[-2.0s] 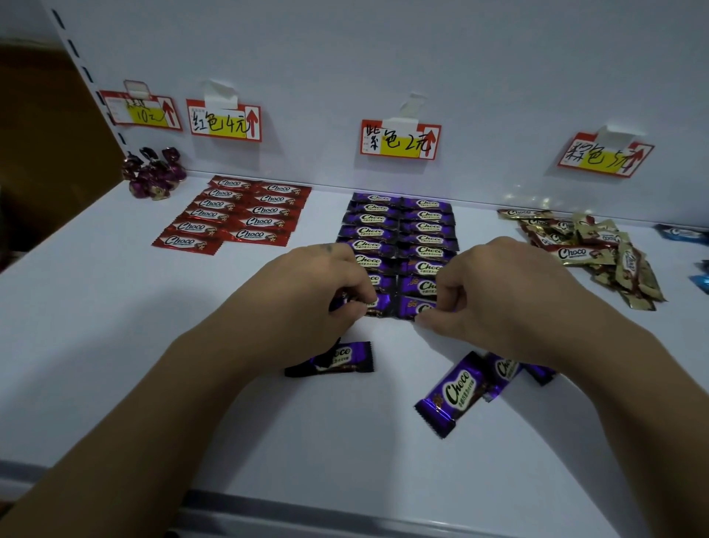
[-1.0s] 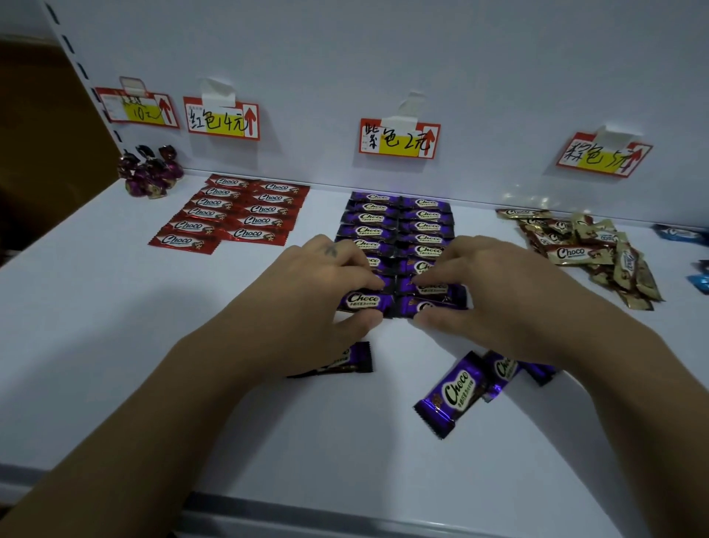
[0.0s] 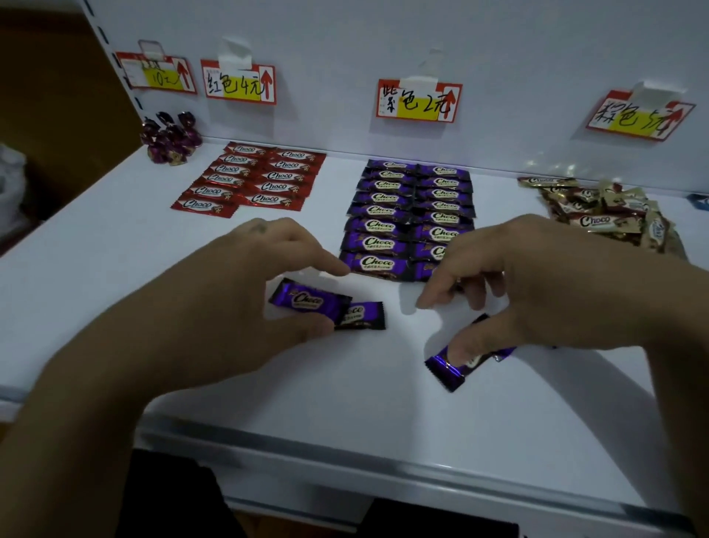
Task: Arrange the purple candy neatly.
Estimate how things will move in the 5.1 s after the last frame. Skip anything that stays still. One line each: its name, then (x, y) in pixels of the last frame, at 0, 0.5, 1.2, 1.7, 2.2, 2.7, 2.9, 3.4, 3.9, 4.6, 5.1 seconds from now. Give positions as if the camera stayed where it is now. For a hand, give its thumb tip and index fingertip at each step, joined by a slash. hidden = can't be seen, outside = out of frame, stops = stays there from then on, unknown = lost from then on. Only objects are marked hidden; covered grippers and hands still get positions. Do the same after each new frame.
purple Choco candy: (309, 300) (312, 319) (341, 309) (357, 310) (374, 303) (378, 299) (358, 320) stops
purple Choco candy: (359, 315) (367, 325) (420, 300) (420, 302) (436, 304) (436, 312) stops
purple Choco candy: (458, 358) (458, 358) (458, 358) (458, 358) (458, 358) (458, 358) (458, 358) hidden hidden (452, 357) (418, 359)
purple Choco candy: (513, 335) (513, 335) (513, 335) (513, 335) (513, 335) (513, 335) hidden hidden hidden (498, 337) (508, 339)
left hand: (336, 333)/(360, 288) (319, 319)/(317, 296) (348, 311)/(341, 282) (341, 311)/(347, 305) (362, 319)/(364, 298) (359, 322)/(367, 281) (369, 332)/(373, 271) (378, 322)/(386, 257) (378, 322)/(386, 249) (451, 398)/(469, 337) (426, 380)/(424, 325)
right hand: (433, 361)/(397, 299) (351, 335)/(359, 313) (426, 317)/(434, 297) (412, 298)/(424, 285) (435, 313)/(427, 304) (447, 247)/(441, 236) (404, 307)/(429, 253) (388, 329)/(430, 275) (383, 346)/(431, 257) (521, 376)/(491, 311) (509, 372)/(516, 292)

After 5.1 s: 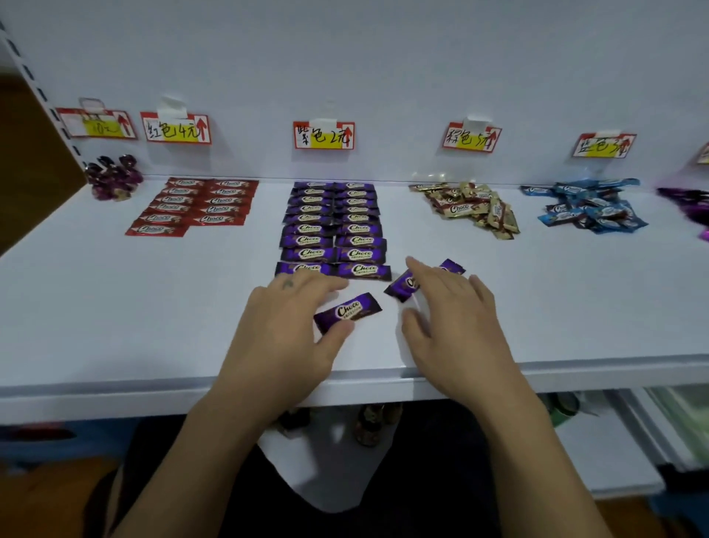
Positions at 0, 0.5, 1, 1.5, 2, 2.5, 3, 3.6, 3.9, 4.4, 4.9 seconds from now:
purple Choco candy: (348, 312) (344, 317) (317, 326) (313, 319) (306, 313) (305, 296) (303, 287) stops
purple Choco candy: (403, 285) (386, 318) (379, 325) (376, 322) (356, 317) (355, 291) (357, 288) (365, 290) stops
purple Choco candy: (451, 268) (451, 268) (451, 268) (451, 268) (451, 268) (451, 268) (451, 268) (451, 268) (451, 268) (451, 268) (424, 307)
left hand: (352, 317)/(347, 285) (331, 324)/(346, 293) (323, 328)/(325, 324) (309, 322)/(317, 315) (302, 319)/(308, 298) (298, 319)/(303, 301) (298, 321)/(303, 294) (309, 301)/(304, 262) (316, 261)/(305, 225) (318, 258)/(309, 223) (379, 334)/(380, 313)
right hand: (407, 305)/(404, 254) (390, 324)/(379, 296) (389, 312)/(372, 310) (413, 320)/(399, 313) (350, 344)/(350, 312) (333, 328)/(348, 297) (344, 324)/(354, 293) (345, 307)/(355, 256) (332, 264)/(354, 233) (334, 261)/(349, 229) (408, 330)/(414, 305)

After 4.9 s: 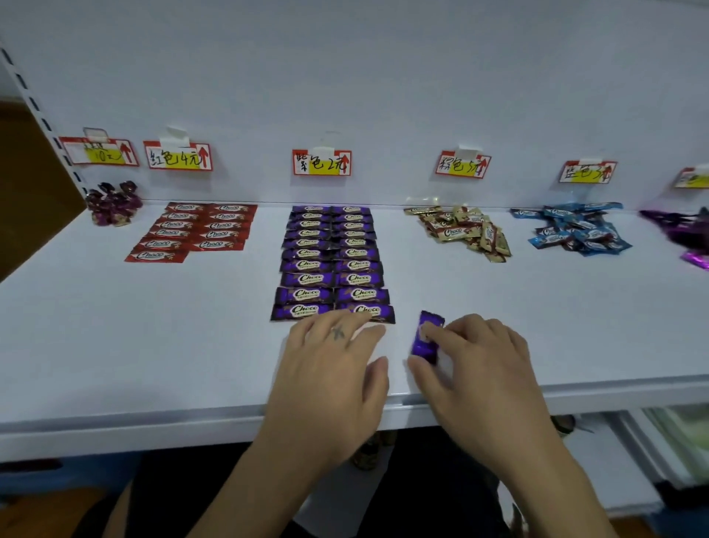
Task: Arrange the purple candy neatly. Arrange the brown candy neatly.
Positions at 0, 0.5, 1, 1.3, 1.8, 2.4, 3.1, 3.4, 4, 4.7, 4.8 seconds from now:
purple Choco candy: (427, 336) (384, 352) (334, 374) (307, 352) (287, 331) (318, 359) (306, 332) (306, 331) (275, 349) stops
left hand: (382, 359)/(382, 337) (364, 370)/(362, 371) (332, 346)/(340, 351) (301, 323)/(311, 322) (276, 311)/(294, 315) (334, 372)/(317, 364) (329, 379)/(316, 341) (328, 381)/(317, 343) (380, 334)/(375, 337) (462, 222)/(446, 206) (454, 207)/(442, 197)
right hand: (409, 355)/(415, 329) (402, 361)/(399, 341) (350, 362)/(345, 350) (331, 336)/(328, 333) (319, 350)/(322, 362) (390, 351)/(408, 334) (391, 352)/(408, 334) (391, 353)/(408, 335) (409, 343)/(415, 315) (484, 221)/(481, 204) (477, 222)/(473, 200)

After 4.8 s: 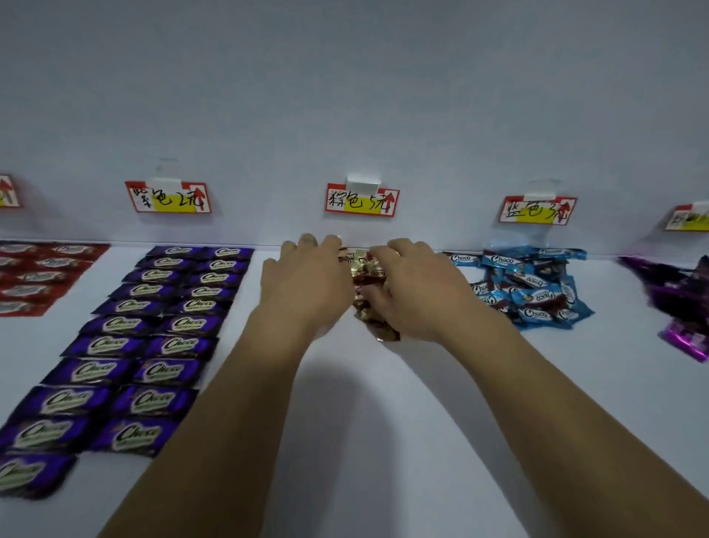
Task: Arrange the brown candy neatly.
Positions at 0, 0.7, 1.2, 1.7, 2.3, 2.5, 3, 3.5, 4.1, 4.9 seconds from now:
pile of brown and gold candies: (363, 283) (374, 321) (372, 326) (380, 335) (384, 329) stops
brown and gold Choco candy: hidden hidden hidden (348, 281) (353, 277) (356, 277) (347, 275) (345, 264) (341, 258) (344, 255)
brown and gold Choco candy: hidden hidden hidden (379, 288) (383, 273) (381, 275) (384, 275) (384, 263) (388, 254) (378, 256)
left hand: (340, 259)/(335, 241) (360, 278)/(357, 264) (346, 289)/(356, 267) (340, 271)/(358, 267) (347, 256)/(359, 254) (352, 253)/(353, 240) (331, 281)/(335, 251) (354, 278)/(348, 262) (352, 274)/(340, 247) (340, 261)/(341, 233)
right hand: (364, 281)/(370, 247) (381, 285)/(371, 282) (365, 299)/(367, 286) (381, 287)/(374, 282) (385, 263)/(387, 260) (385, 255)/(383, 247) (398, 265)/(387, 259) (368, 276)/(372, 258) (360, 277)/(367, 248) (388, 248)/(380, 234)

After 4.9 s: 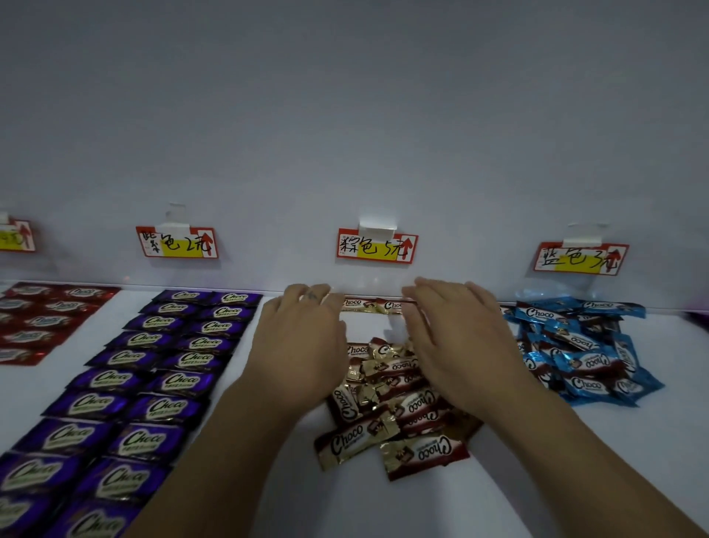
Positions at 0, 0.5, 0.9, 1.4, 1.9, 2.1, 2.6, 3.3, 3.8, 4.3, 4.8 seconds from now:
brown and gold Choco candy: hidden (361, 356) (351, 353) (349, 341) (354, 334) (357, 331) (361, 331) (352, 331) (349, 322) (347, 321) (353, 333)
brown and gold Choco candy: hidden (397, 352) (398, 350) (403, 320) (397, 333) (395, 334) (406, 328) (406, 325) (394, 320) (388, 321) (400, 322)
left hand: (347, 311)/(350, 278) (339, 354)/(381, 314) (350, 349)/(351, 332) (335, 308)/(336, 285) (358, 330)/(364, 312) (357, 329)/(363, 306) (356, 331)/(364, 304) (355, 330)/(365, 302) (356, 340)/(361, 306) (357, 337)/(360, 299) (380, 350)/(410, 330)
right hand: (401, 299)/(394, 280) (399, 354)/(385, 336) (407, 345)/(397, 339) (418, 312)/(411, 315) (414, 326)/(400, 318) (415, 329)/(395, 320) (404, 331)/(384, 293) (423, 303)/(420, 294) (384, 334)/(378, 310) (384, 333)/(379, 290) (437, 340)/(409, 324)

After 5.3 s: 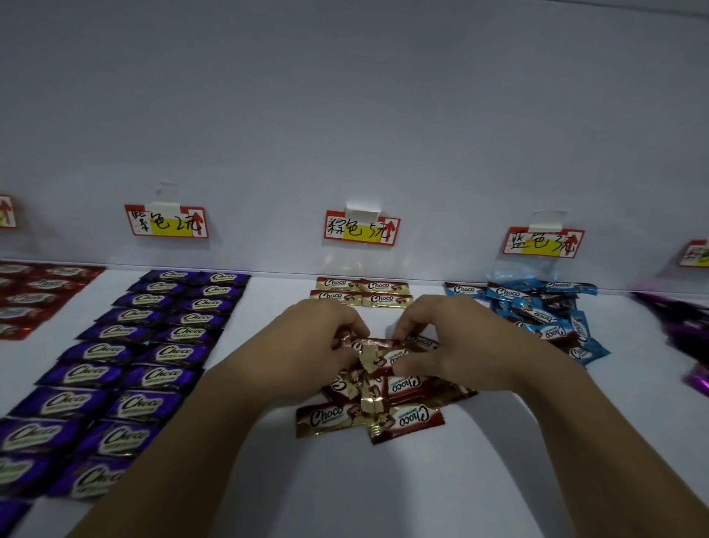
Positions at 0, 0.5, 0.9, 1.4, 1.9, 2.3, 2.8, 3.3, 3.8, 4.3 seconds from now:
brown and gold Choco candy: (357, 343) (352, 319) (344, 317) (344, 318) (354, 324) (349, 323) (353, 324) (350, 313) (351, 314) (363, 314)
brown and gold Choco candy: (388, 356) (393, 327) (399, 304) (399, 326) (382, 333) (374, 328) (376, 325) (376, 314) (380, 314) (390, 315)
left hand: (362, 346)/(377, 326) (335, 302)/(344, 307) (324, 311)/(337, 291) (318, 307)/(335, 294) (345, 321)/(359, 315) (343, 313)/(356, 310) (356, 318)/(357, 315) (335, 310)/(344, 307) (348, 311)/(350, 288) (363, 322)/(381, 308)
right hand: (386, 361)/(384, 337) (401, 315)/(396, 318) (411, 298)/(409, 301) (397, 300)/(393, 311) (390, 330)/(359, 310) (377, 322)/(375, 314) (384, 322)/(372, 318) (387, 327)/(368, 312) (380, 319)/(367, 288) (400, 324)/(395, 305)

